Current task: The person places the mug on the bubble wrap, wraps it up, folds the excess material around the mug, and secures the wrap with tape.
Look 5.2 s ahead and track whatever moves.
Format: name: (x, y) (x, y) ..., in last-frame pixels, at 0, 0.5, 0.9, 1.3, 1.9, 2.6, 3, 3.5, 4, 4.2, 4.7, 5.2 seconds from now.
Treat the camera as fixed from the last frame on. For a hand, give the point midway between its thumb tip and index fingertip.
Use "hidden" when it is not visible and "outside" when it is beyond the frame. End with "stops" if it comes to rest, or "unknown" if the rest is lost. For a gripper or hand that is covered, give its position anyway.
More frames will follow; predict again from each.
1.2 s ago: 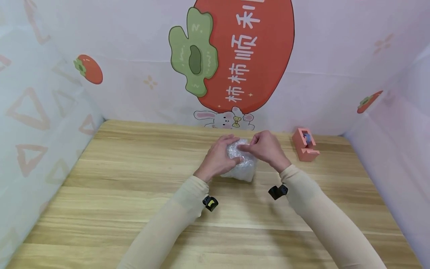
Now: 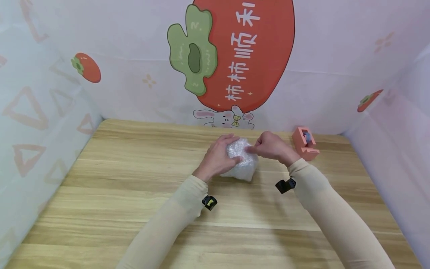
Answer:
right hand: (250, 154) (249, 150) (252, 154) (254, 152) (256, 155) (255, 159) (256, 162) (246, 148) (245, 149) (246, 149) (251, 152) (244, 162)

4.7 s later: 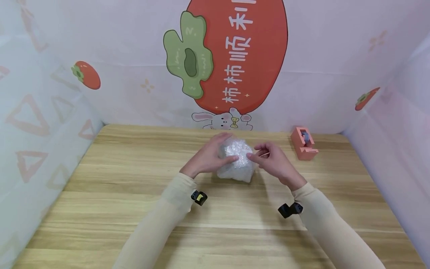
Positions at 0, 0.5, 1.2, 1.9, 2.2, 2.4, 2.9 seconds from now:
bubble-wrapped mug: (236, 161) (235, 159) (230, 143) (231, 139) (232, 138) (232, 138) hidden
left hand: (232, 145) (223, 145) (215, 130) stops
right hand: (248, 153) (241, 163) (236, 145) (236, 141) stops

